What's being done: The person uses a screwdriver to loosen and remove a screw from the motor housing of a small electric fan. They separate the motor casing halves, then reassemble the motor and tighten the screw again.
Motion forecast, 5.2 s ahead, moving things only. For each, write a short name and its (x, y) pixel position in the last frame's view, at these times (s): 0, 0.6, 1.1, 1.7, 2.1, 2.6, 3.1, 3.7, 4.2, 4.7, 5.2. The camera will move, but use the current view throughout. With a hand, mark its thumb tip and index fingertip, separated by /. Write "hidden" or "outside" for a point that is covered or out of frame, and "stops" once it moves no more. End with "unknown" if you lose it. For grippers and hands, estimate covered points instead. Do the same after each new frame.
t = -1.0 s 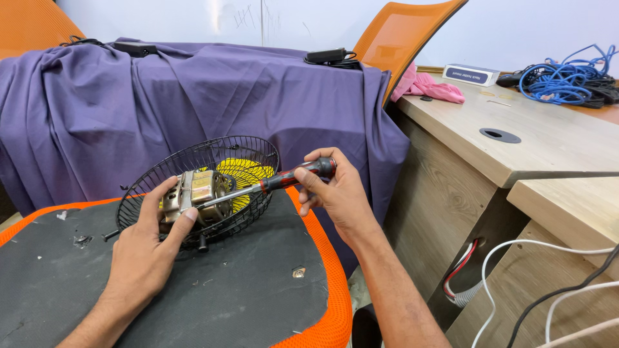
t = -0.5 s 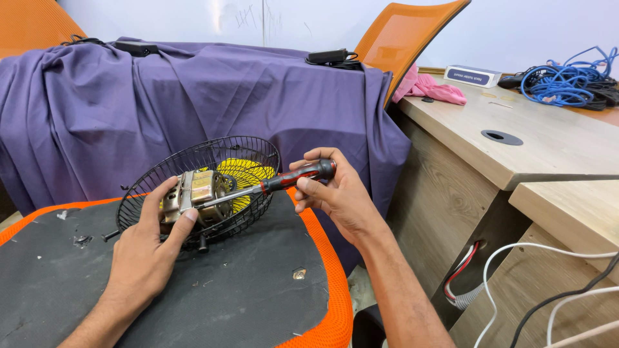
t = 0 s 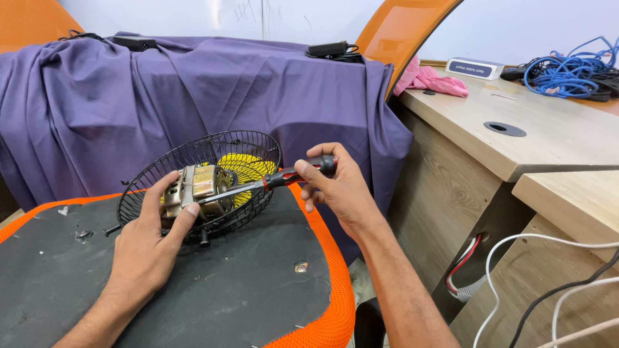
black wire fan guard: (202, 185) (202, 185) (202, 185) (202, 185) (202, 185) (202, 185) (202, 185) (202, 185) (202, 181) (197, 173) (198, 169)
yellow fan blade: (231, 174) (231, 174) (231, 174) (231, 174) (231, 174) (231, 174) (231, 174) (231, 174) (231, 174) (226, 162) (227, 159)
right hand: (301, 163)/(310, 155) (302, 159)/(311, 150) (302, 159)/(308, 151) (299, 160)/(310, 154) (301, 162)/(311, 147) (301, 163)/(307, 147) (300, 166)/(307, 147) (303, 163)/(311, 148) (303, 161)/(312, 144) (305, 158)/(315, 136) (309, 161)/(314, 136)

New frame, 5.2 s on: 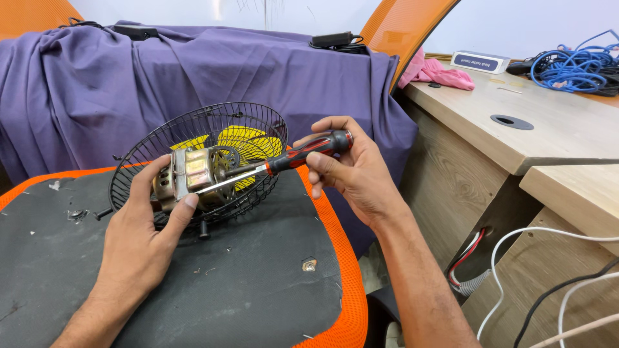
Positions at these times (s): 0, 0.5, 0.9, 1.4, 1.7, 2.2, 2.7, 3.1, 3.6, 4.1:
red and black screwdriver: (274, 165) (276, 165) (272, 164) (266, 168) (263, 169) (263, 175) (271, 168) stops
metal fan motor: (191, 177) (189, 174) (186, 174) (182, 178) (178, 180) (181, 184) (178, 189) (175, 185) stops
black wire fan guard: (199, 163) (198, 160) (197, 160) (196, 162) (194, 163) (189, 171) (154, 181) stops
yellow fan blade: (228, 154) (227, 150) (226, 151) (224, 153) (222, 154) (215, 159) (177, 166) stops
left hand: (193, 198)/(164, 158) (192, 200)/(160, 159) (187, 212)/(149, 156) (174, 233)/(139, 168) (174, 233)/(136, 168) (179, 232)/(136, 170) (183, 235)/(140, 169) (168, 229)/(136, 172) (158, 229)/(125, 177) (158, 231)/(122, 179)
right hand: (310, 156)/(316, 131) (310, 145)/(320, 124) (311, 156)/(318, 129) (303, 164)/(306, 140) (297, 168)/(299, 141) (295, 165)/(304, 145) (309, 143)/(316, 132) (302, 154)/(312, 139) (302, 149)/(311, 136) (308, 154)/(313, 133)

